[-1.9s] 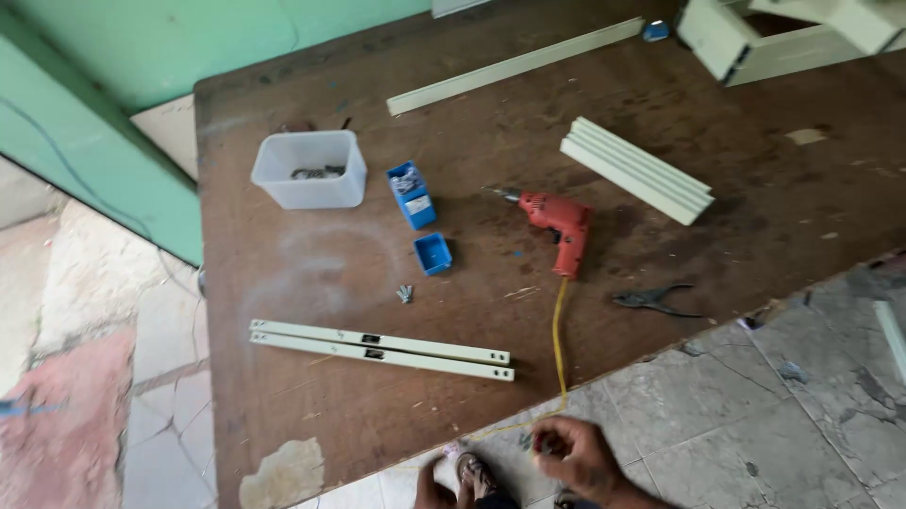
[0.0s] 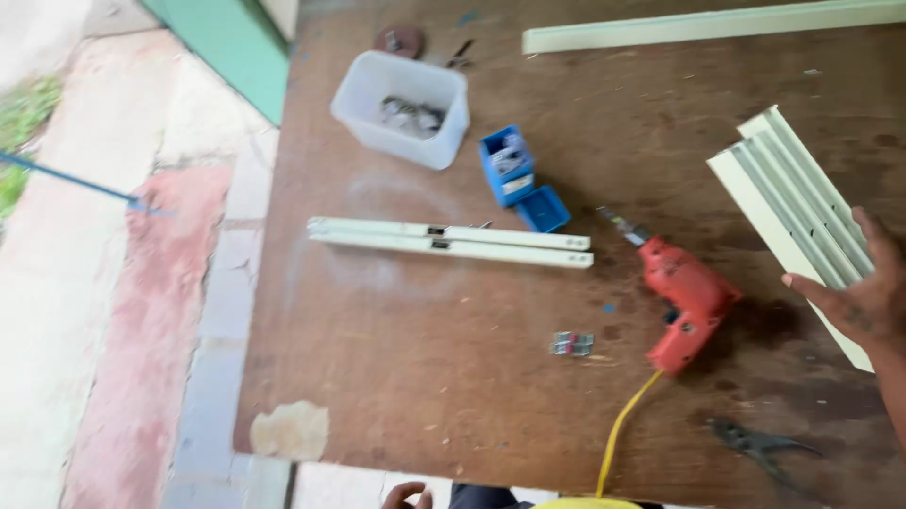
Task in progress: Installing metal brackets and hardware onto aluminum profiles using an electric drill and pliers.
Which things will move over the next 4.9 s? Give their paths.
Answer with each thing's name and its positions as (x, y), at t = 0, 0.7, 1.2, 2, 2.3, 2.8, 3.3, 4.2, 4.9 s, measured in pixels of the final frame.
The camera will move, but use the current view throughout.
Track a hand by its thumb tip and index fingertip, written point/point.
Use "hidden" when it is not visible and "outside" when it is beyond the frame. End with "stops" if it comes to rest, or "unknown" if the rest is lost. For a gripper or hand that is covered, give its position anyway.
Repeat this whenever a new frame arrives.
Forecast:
short cream aluminum channel profiles: (796, 226) (415, 411) (404, 413) (404, 413) (415, 415) (419, 408) stops
metal bracket with red roller: hidden (370, 469) (495, 381) (497, 385) (497, 385) (497, 385) (497, 385) (502, 384) (506, 382)
metal bracket with red roller: hidden (368, 484) hidden hidden (536, 401) (515, 400) (523, 390) (507, 398) (507, 396)
left hand: (430, 485)/(425, 492) (365, 455)/(393, 436) (386, 446)/(400, 433) (408, 425)/(439, 401) (431, 448)/(426, 369) (419, 430)/(426, 370) (343, 397)/(324, 376) (354, 400)/(333, 377) (347, 403)/(333, 379)
right hand: (781, 286)/(845, 225) (403, 471)/(388, 425) (504, 381)/(508, 375) (415, 463)/(419, 450) (532, 407)/(530, 397) (523, 405)/(521, 389) (546, 393)/(547, 379) (523, 397)/(518, 391) (532, 405)/(544, 369)

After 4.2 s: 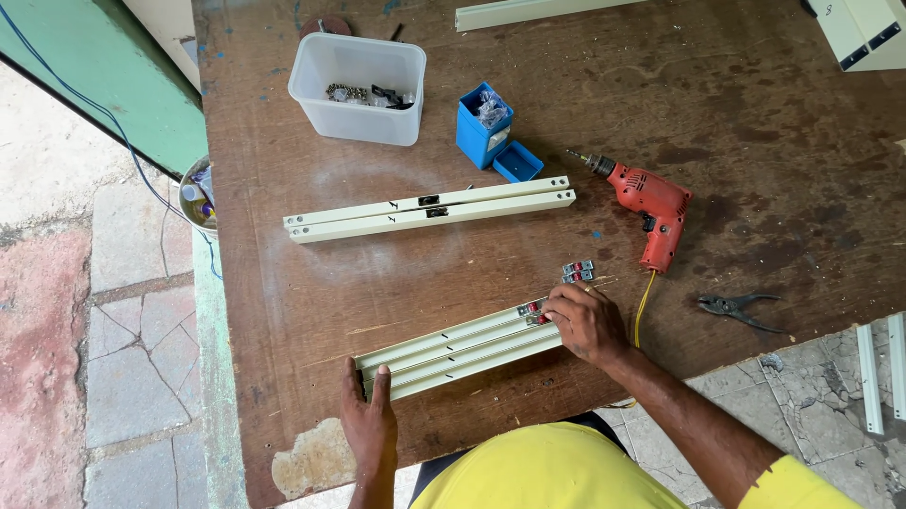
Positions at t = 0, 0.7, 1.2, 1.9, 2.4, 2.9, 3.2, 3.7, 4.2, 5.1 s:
left hand: (386, 368)/(348, 359) (382, 371)/(349, 361) (376, 370)/(349, 358) (384, 375)/(352, 357) (383, 377)/(352, 358) (379, 376)/(354, 360) (366, 374)/(353, 357) (336, 402)/(348, 371) (375, 406)/(345, 377) (380, 399)/(368, 389)
right hand: (553, 314)/(547, 311) (564, 318)/(559, 289) (563, 322)/(556, 292) (551, 352)/(567, 300) (545, 353)/(559, 301) (545, 350)/(556, 304) (544, 347)/(555, 305) (548, 348)/(559, 304) (546, 347)/(556, 303) (549, 347)/(555, 314)

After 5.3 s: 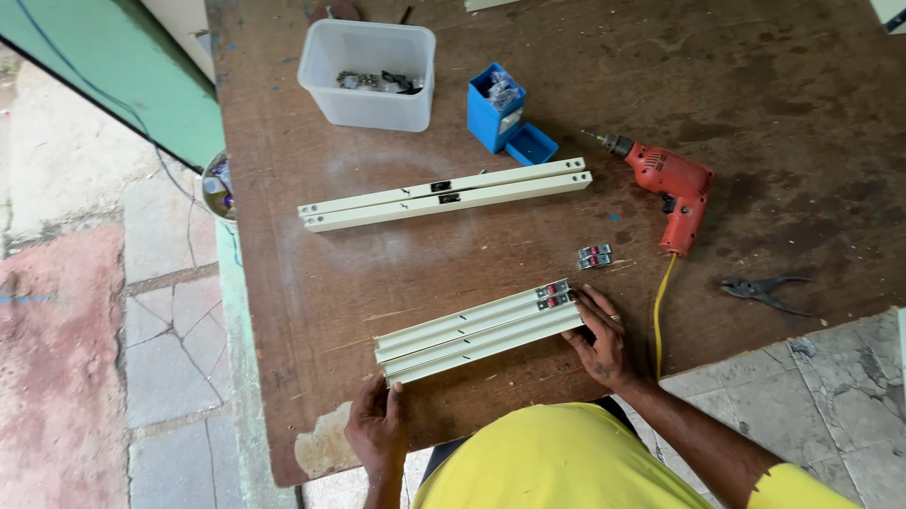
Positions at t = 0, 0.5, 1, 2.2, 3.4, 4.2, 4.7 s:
metal bracket with red roller: (593, 250) (593, 250) (593, 250) (593, 250) (593, 242) (390, 340) (385, 346)
metal bracket with red roller: (595, 262) (595, 262) (595, 262) (595, 262) (595, 251) (399, 352) (393, 355)
left hand: (395, 386)/(380, 376) (401, 389)/(381, 373) (403, 385)/(376, 367) (413, 384)/(375, 355) (412, 434)/(393, 422) (404, 379)/(363, 356) (405, 378)/(367, 355)
right hand: (563, 329)/(569, 297) (564, 331)/(570, 298) (562, 330)/(567, 299) (558, 332)/(568, 284) (595, 258)/(591, 233) (406, 359)/(392, 331) (405, 347)/(405, 338)

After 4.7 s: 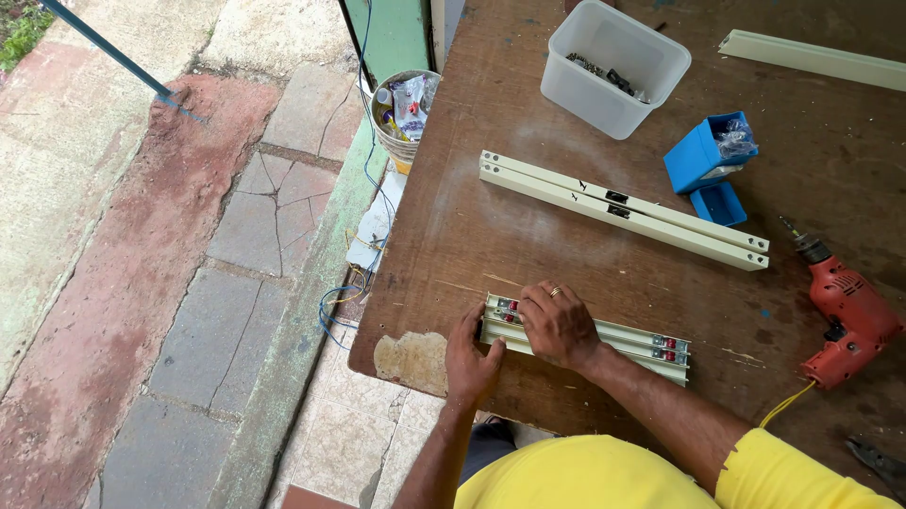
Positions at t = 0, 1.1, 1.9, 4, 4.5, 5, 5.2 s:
translucent plastic tub: (614, 69) (614, 69) (614, 69) (581, 109) (581, 102) (588, 101) (588, 101)
right hand: (521, 315)/(525, 308) (534, 331)/(530, 321) (536, 342)/(539, 305) (570, 108)/(562, 96) (571, 110)/(570, 110) (612, 250)/(607, 247) (620, 274)/(618, 260)

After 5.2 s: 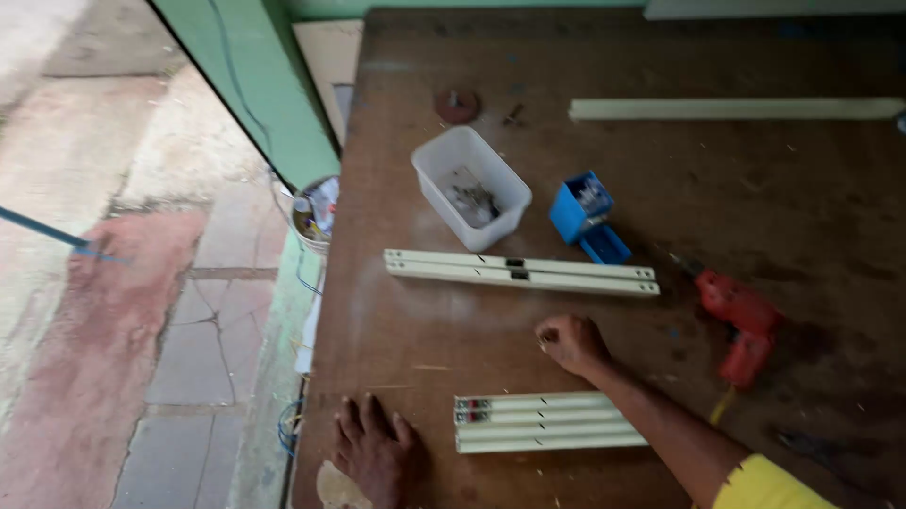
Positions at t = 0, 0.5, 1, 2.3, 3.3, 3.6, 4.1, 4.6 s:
red electric drill: (742, 314) (742, 314) (785, 328) outside outside outside (884, 467) (829, 452)
single small screw: hidden hidden hidden hidden (679, 396) (664, 366) (659, 383) (665, 409)
left hand: (398, 419)/(364, 397) outside (564, 374)/(547, 364) (606, 360)/(609, 356) (667, 386)/(671, 389) (654, 397)/(650, 380) (646, 467)/(616, 398) (620, 428)/(621, 421)
right hand: (546, 347)/(540, 333) (739, 390)/(780, 369) (763, 370)/(771, 345) outside/(845, 437) outside/(848, 462) outside/(850, 445) outside/(871, 430) (876, 505)/(820, 419)

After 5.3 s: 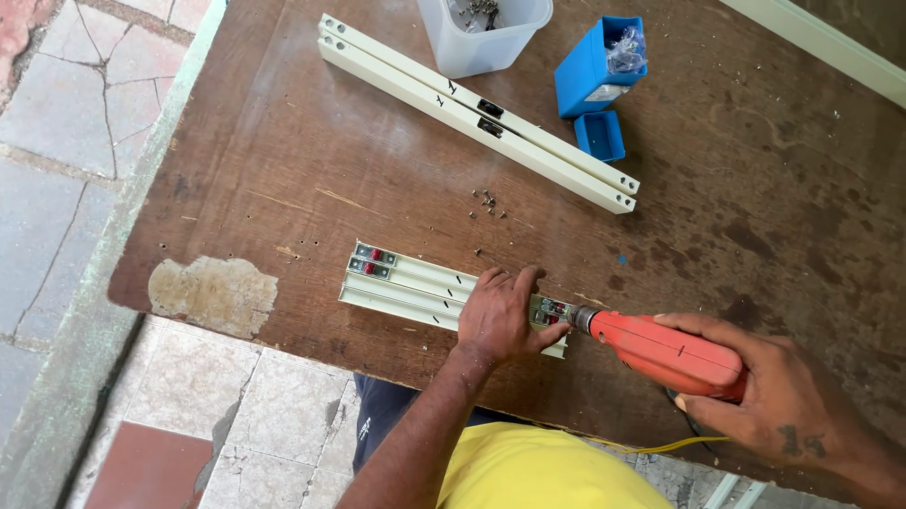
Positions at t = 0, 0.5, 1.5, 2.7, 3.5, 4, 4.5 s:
red electric drill: (665, 353) (652, 346) (642, 329) (689, 345) (706, 392) hidden hidden
left hand: (567, 326)/(538, 270) (562, 326)/(537, 270) (519, 333)/(552, 256) (529, 338)/(552, 243) (466, 227)/(466, 217) (454, 222)/(451, 225) unknown
right hand: (685, 403)/(671, 324) (664, 389)/(652, 311) (680, 371)/(612, 292) (729, 408)/(682, 312) (712, 446)/(721, 371) (691, 217)/(697, 146) (674, 216)/(661, 164)

